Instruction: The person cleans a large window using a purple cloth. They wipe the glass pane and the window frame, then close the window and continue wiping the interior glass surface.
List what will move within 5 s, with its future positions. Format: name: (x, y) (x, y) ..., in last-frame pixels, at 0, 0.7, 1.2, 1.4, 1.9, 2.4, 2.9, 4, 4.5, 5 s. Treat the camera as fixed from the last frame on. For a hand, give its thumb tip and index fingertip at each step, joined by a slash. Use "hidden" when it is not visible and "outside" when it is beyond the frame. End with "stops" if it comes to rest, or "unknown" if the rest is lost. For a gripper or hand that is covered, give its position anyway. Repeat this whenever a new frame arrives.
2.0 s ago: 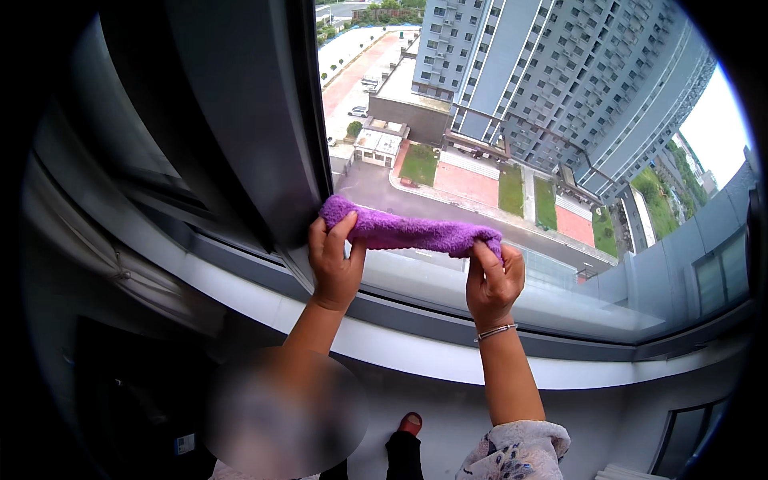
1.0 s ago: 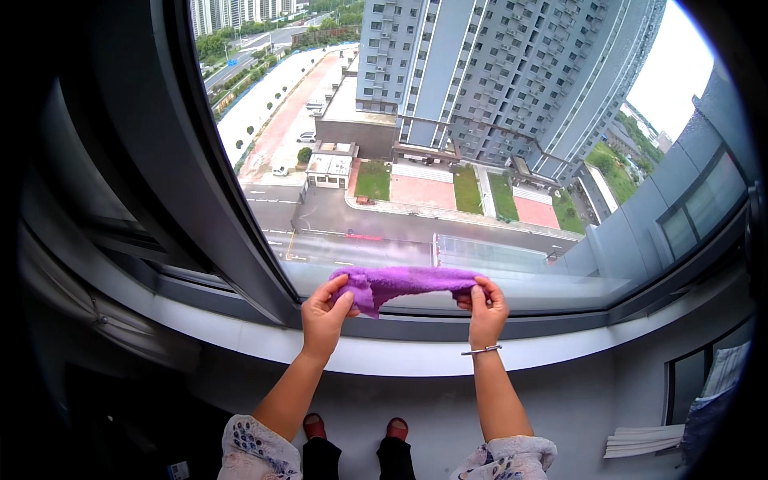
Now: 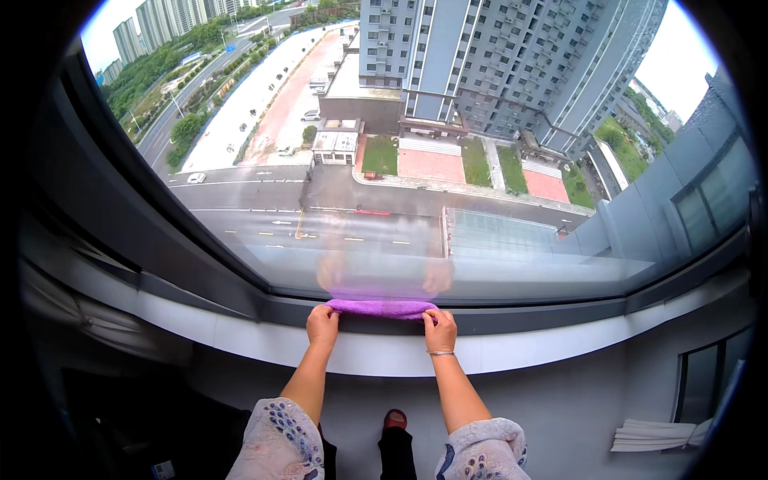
purple cloth: (382, 308) (563, 182) (444, 305) (440, 305) (468, 333) (487, 290) (434, 271) (404, 312) (395, 316) (373, 343)
left hand: (338, 311)/(334, 309) (478, 172)/(471, 158) (393, 308)/(390, 308) (392, 310)/(389, 310) (395, 354)/(399, 329) (398, 298)/(401, 279) (370, 265)/(360, 267) (396, 339)/(395, 315) (377, 337)/(376, 316) (366, 363)/(355, 338)
right hand: (424, 313)/(427, 311) (620, 189)/(634, 183) (483, 306)/(486, 305) (483, 312)/(484, 311) (526, 351)/(536, 354) (557, 297)/(569, 291) (500, 277)/(511, 275) (432, 335)/(438, 314) (412, 339)/(418, 316) (387, 367)/(394, 342)

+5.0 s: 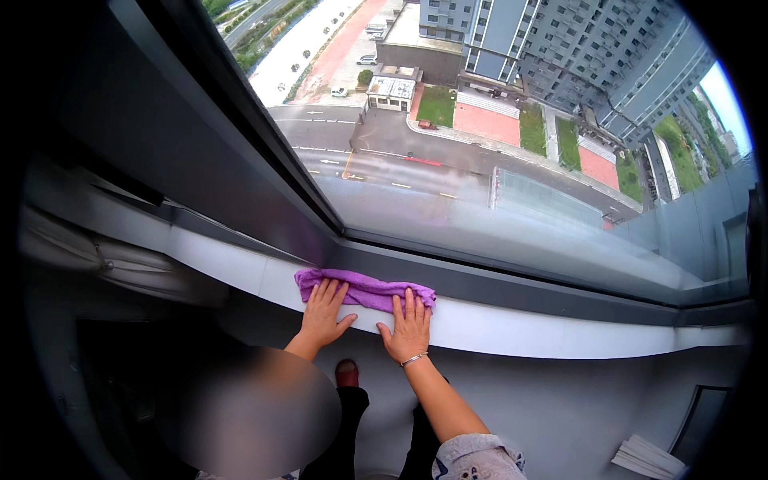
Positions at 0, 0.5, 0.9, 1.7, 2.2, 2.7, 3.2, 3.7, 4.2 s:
purple cloth: (366, 290) (420, 279) (535, 294) (412, 307) (414, 309) (414, 308) (416, 308) (409, 306) (449, 268)
left hand: (353, 315)/(344, 281) (415, 299)/(406, 261) (521, 323)/(528, 288) (405, 331)/(402, 295) (413, 326)/(409, 290) (415, 325)/(410, 290) (415, 324)/(411, 289) (383, 310)/(380, 289) (414, 269)/(419, 261)
right hand: (377, 324)/(392, 294) (443, 305)/(450, 275) (548, 306)/(566, 287) (466, 300)/(471, 301) (470, 275)/(483, 288) (473, 274)/(485, 288) (486, 282)/(486, 290) (444, 323)/(449, 310) (494, 290)/(498, 280)

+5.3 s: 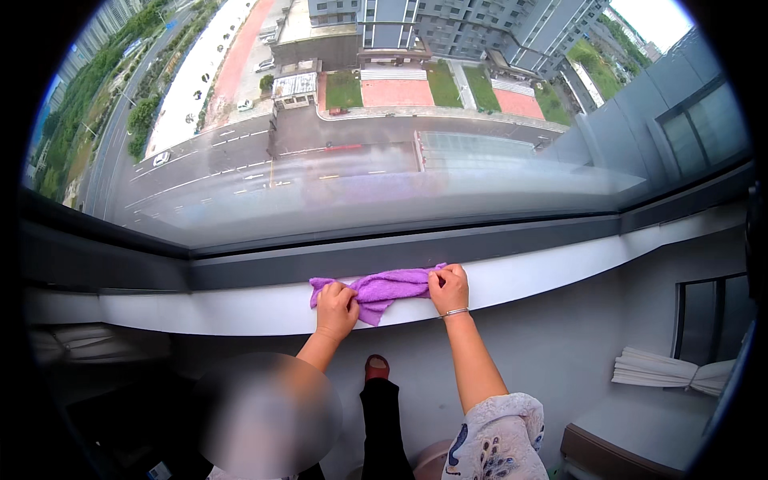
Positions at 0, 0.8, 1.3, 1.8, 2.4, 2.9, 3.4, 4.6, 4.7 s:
purple cloth: (378, 289) (376, 292) (377, 292) (375, 291) (371, 292) (284, 257) (246, 306) (192, 289) (188, 288)
left hand: (352, 299)/(353, 293) (353, 305)/(354, 297) (355, 304)/(355, 296) (353, 302)/(354, 293) (350, 308)/(347, 287) (263, 274)/(254, 260) (236, 321)/(221, 309) (186, 299)/(173, 287) (182, 298)/(170, 287)
right hand: (428, 274)/(434, 276) (432, 263)/(438, 273) (435, 263)/(441, 273) (434, 266)/(442, 276) (398, 295)/(413, 267) (325, 278)/(322, 252) (280, 330)/(275, 301) (220, 325)/(215, 293) (221, 324)/(215, 292)

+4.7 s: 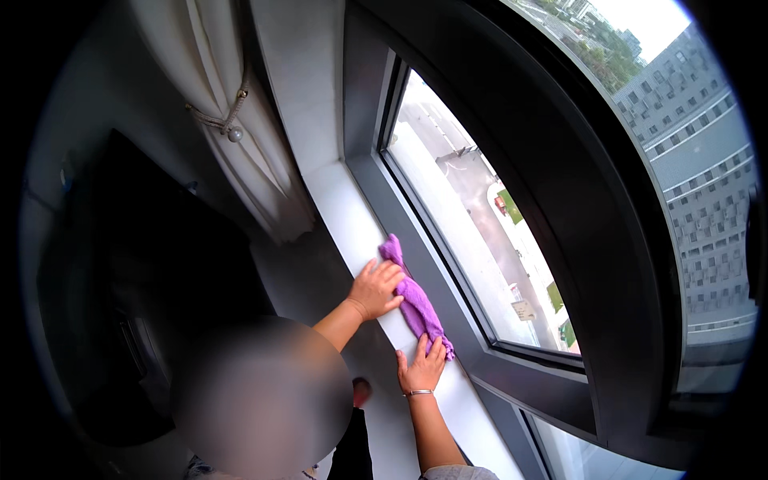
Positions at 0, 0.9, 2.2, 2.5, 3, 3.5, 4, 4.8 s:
purple cloth: (415, 301) (411, 242) (410, 287) (367, 253) (374, 267) (436, 240) (460, 283) (467, 341)
left hand: (401, 297)/(403, 274) (395, 227)/(400, 213) (400, 285)/(411, 261) (353, 249)/(355, 233) (358, 249)/(361, 240) (416, 225)/(430, 209) (448, 274)/(455, 264) (457, 342)/(470, 335)
right hand: (398, 354)/(426, 335) (412, 296)/(417, 273) (405, 343)/(415, 321) (382, 302)/(377, 286) (398, 313)/(395, 298) (423, 292)/(440, 266) (451, 336)/(473, 315) (443, 382)/(472, 372)

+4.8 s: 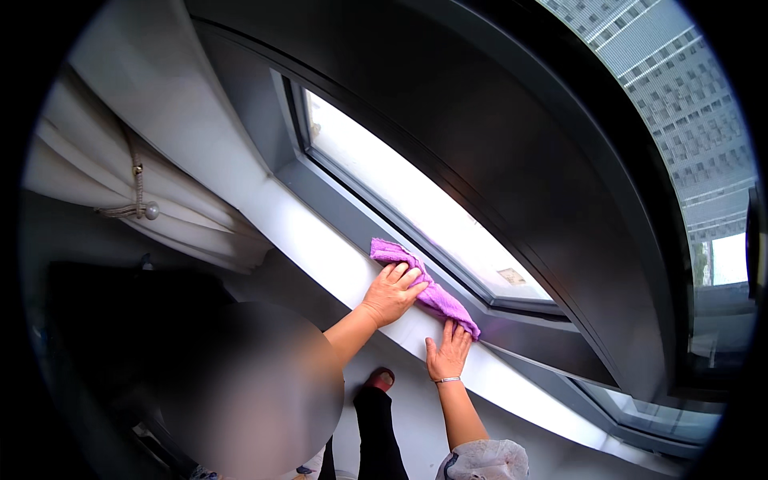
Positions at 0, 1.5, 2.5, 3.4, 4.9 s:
purple cloth: (428, 289) (417, 268) (393, 357) (389, 352) (469, 296)
left hand: (415, 294)/(425, 282) (399, 272)/(408, 255) (351, 360)/(355, 339) (350, 357)/(354, 344) (464, 319)/(465, 301)
right hand: (426, 340)/(452, 319) (424, 326)/(447, 300) (444, 370)/(437, 360) (445, 357)/(443, 344) (525, 374)/(528, 345)

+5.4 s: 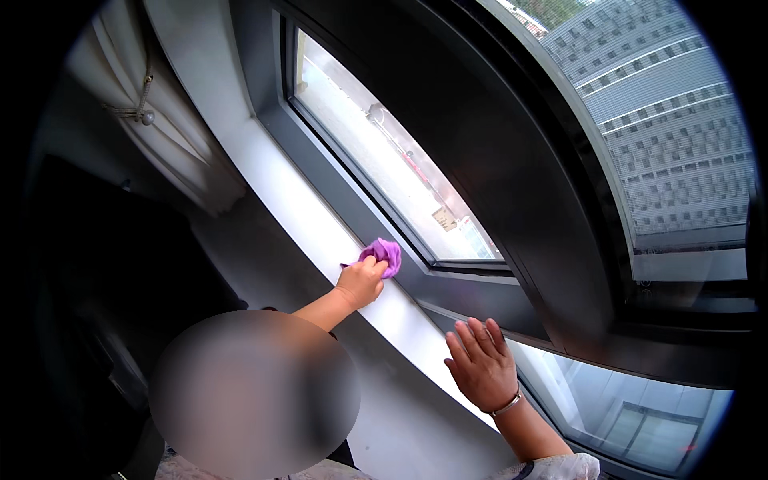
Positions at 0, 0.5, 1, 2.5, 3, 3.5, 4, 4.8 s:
purple cloth: (382, 256) (395, 271) (388, 230) (246, 136) (369, 295) (382, 335) (375, 369) (404, 366)
left hand: (379, 280)/(385, 269) (387, 292)/(391, 289) (384, 250)/(396, 235) (242, 148)/(246, 143) (361, 306)/(370, 302) (373, 331)/(389, 306) (352, 344)/(396, 331) (415, 377)/(430, 355)
right hand: (450, 362)/(452, 338) (481, 393)/(471, 388) (516, 375)/(512, 370) (499, 339)/(497, 333) (474, 357)/(470, 353) (429, 402)/(431, 392) (389, 396)/(428, 343) (420, 366)/(427, 335)

